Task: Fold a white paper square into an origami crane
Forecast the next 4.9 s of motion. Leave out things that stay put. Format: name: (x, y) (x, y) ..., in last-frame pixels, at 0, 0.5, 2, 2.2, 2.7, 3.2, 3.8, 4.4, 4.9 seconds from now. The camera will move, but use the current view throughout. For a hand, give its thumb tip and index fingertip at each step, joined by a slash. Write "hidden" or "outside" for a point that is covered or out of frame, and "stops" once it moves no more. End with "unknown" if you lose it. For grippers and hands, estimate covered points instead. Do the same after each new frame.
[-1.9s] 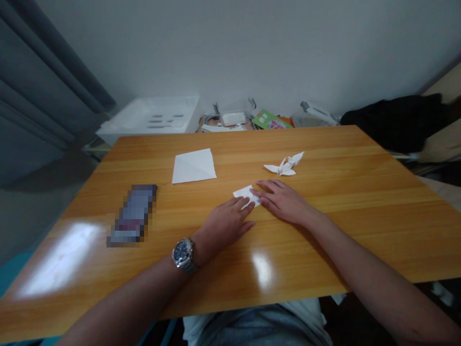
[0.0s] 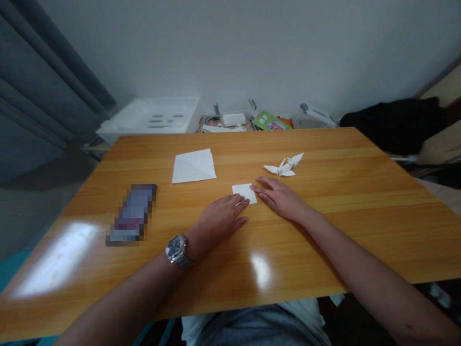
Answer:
left hand: (246, 219)/(249, 203) (246, 219)/(249, 202) (246, 219)/(249, 201) (246, 219)/(249, 201) (244, 218)/(249, 201) (243, 217)/(249, 201) (243, 215)/(248, 201) (242, 208)/(246, 202) (243, 206)/(246, 201)
right hand: (260, 195)/(251, 187) (261, 192)/(253, 185) (258, 200)/(250, 185) (257, 201)/(251, 184) (257, 200)/(251, 183) (257, 200)/(252, 183) (259, 201)/(250, 191) (256, 208)/(249, 198) (255, 209)/(248, 196)

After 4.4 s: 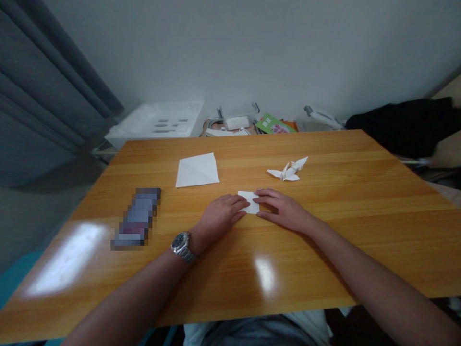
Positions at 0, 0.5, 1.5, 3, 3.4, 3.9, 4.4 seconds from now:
left hand: (246, 213)/(249, 206) (246, 211)/(249, 205) (245, 205)/(250, 194) (249, 218)/(251, 202) (245, 214)/(250, 202) (248, 218)/(252, 204) (252, 225)/(258, 211)
right hand: (260, 213)/(253, 202) (258, 213)/(251, 201) (260, 203)/(256, 197) (260, 210)/(254, 207) (262, 207)/(253, 202) (261, 206)/(257, 207) (262, 202)/(259, 203)

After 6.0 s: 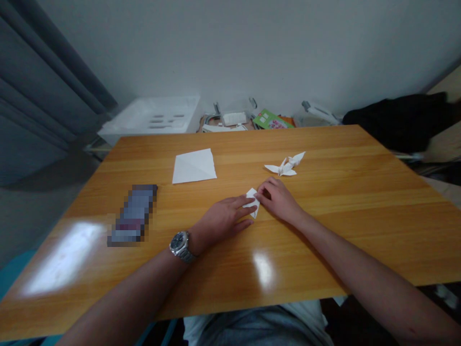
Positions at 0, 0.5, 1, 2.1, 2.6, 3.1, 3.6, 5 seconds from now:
left hand: (252, 222)/(258, 209) (253, 225)/(259, 211) (251, 228)/(257, 216) (253, 231)/(260, 211) (253, 232)/(260, 212) (250, 239)/(258, 221) (249, 239)/(258, 219) (247, 233)/(254, 218)

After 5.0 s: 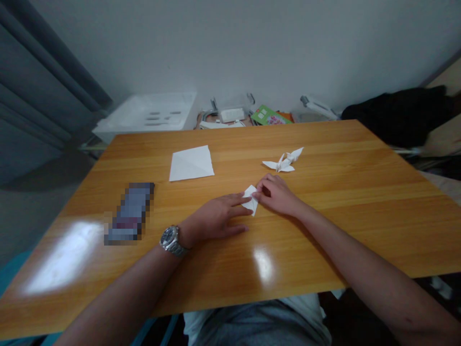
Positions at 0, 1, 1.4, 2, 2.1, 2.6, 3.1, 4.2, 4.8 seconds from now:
left hand: (245, 230)/(252, 215) (247, 228)/(252, 214) (247, 231)/(258, 211) (248, 231)/(258, 211) (247, 232)/(258, 213) (247, 236)/(257, 221) (247, 228)/(257, 213) (243, 200)/(245, 198) (242, 199)/(244, 193)
right hand: (254, 193)/(259, 193) (255, 191)/(257, 192) (254, 191)/(257, 192) (255, 201)/(261, 190) (255, 201)/(261, 190) (260, 188)/(262, 187) (258, 204)/(252, 199) (257, 195)/(255, 198) (258, 190)/(255, 193)

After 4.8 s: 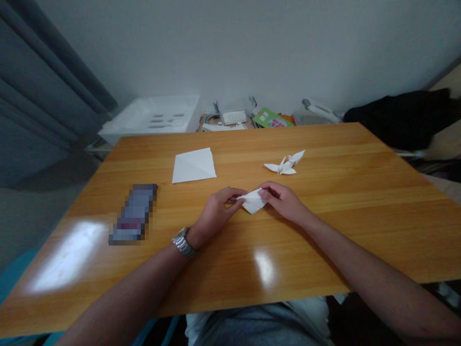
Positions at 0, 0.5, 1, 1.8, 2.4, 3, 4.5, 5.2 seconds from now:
left hand: (244, 201)/(246, 195) (246, 202)/(247, 195) (241, 196)/(242, 195) (241, 195)/(243, 197) (245, 203)/(245, 197) (239, 203)/(239, 187) (246, 214)/(248, 207) (246, 205)/(245, 205)
right hand: (259, 192)/(257, 195) (256, 195)/(260, 199) (257, 202)/(256, 184) (261, 200)/(254, 197) (258, 199)/(254, 195) (257, 202)/(256, 195) (259, 202)/(252, 202) (256, 211)/(248, 208)

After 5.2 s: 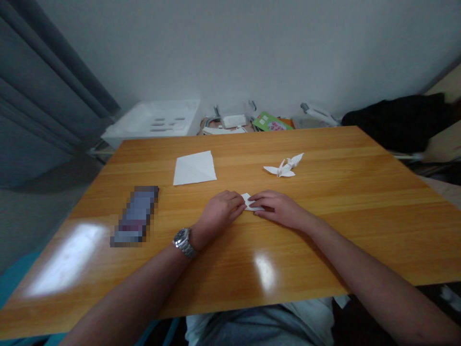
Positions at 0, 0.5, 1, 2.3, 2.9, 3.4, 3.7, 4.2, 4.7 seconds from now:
left hand: (246, 207)/(245, 207) (245, 206)/(244, 207) (245, 205)/(246, 202) (252, 218)/(254, 206) (253, 221)/(259, 205) (253, 224)/(258, 207) (253, 225)/(258, 208) stops
right hand: (256, 213)/(248, 210) (255, 208)/(249, 205) (253, 209)/(249, 207) (265, 203)/(256, 198) (265, 206)/(255, 198) (266, 213)/(255, 201) (266, 215)/(255, 200) (267, 206)/(255, 195) (266, 201)/(256, 190)

